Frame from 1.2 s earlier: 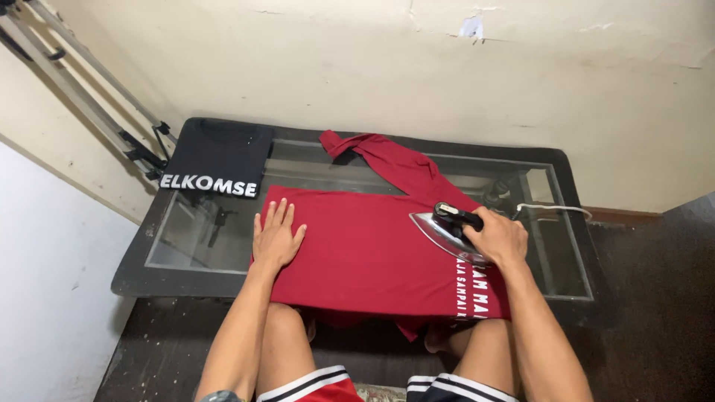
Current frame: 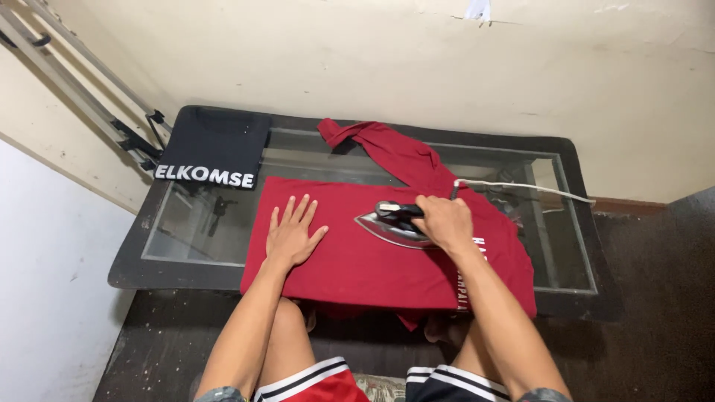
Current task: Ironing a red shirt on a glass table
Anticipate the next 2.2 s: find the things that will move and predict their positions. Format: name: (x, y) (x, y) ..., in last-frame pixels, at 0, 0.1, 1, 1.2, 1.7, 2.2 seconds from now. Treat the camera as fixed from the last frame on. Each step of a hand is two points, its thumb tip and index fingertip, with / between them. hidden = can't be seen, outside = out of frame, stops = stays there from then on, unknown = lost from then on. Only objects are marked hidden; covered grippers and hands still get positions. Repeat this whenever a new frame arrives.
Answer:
black and silver clothes iron: (400, 224) (416, 227) (364, 247) (387, 253) (453, 251) (437, 250)
left hand: (326, 227)/(315, 205) (326, 228)/(315, 205) (320, 224)/(315, 205) (317, 226)/(315, 206) (318, 229)/(313, 209) (330, 242)/(320, 216)
right hand: (415, 218)/(422, 211) (434, 221)/(441, 214) (377, 241)/(382, 232) (403, 246)/(406, 237) (474, 248)/(481, 240) (455, 244)/(463, 237)

